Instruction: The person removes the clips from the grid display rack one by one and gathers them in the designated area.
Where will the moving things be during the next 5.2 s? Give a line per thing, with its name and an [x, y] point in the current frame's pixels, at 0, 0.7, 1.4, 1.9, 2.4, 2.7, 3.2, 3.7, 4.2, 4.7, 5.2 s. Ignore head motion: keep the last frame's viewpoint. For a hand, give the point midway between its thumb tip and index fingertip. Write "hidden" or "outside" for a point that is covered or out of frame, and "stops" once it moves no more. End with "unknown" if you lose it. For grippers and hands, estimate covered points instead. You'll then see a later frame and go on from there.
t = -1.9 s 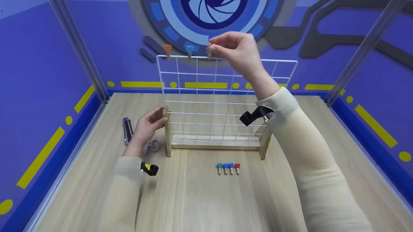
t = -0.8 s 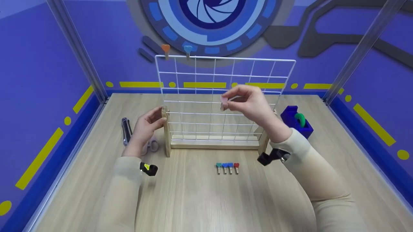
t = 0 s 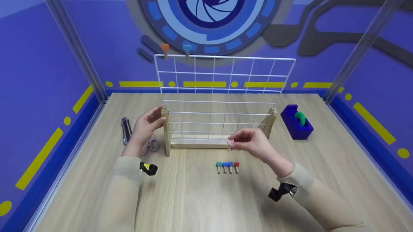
pink heart clip: [231, 144] [220, 179] stops
right hand: [232, 145] [222, 178] [221, 179] [222, 177] [226, 157] [226, 143] [218, 109] [206, 63] [192, 45] [189, 52] [189, 53]

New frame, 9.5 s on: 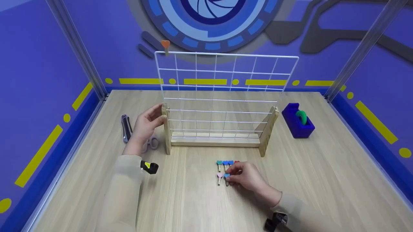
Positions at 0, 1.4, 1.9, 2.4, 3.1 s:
right hand: [228, 178] [231, 165] [224, 142] [212, 100] [179, 44]

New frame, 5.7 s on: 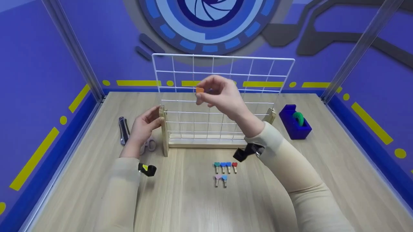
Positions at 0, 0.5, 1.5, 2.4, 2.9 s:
orange heart clip: [199, 94] [217, 125] [234, 162] [232, 180] [231, 180]
right hand: [200, 94] [218, 126] [235, 163] [233, 180] [232, 180]

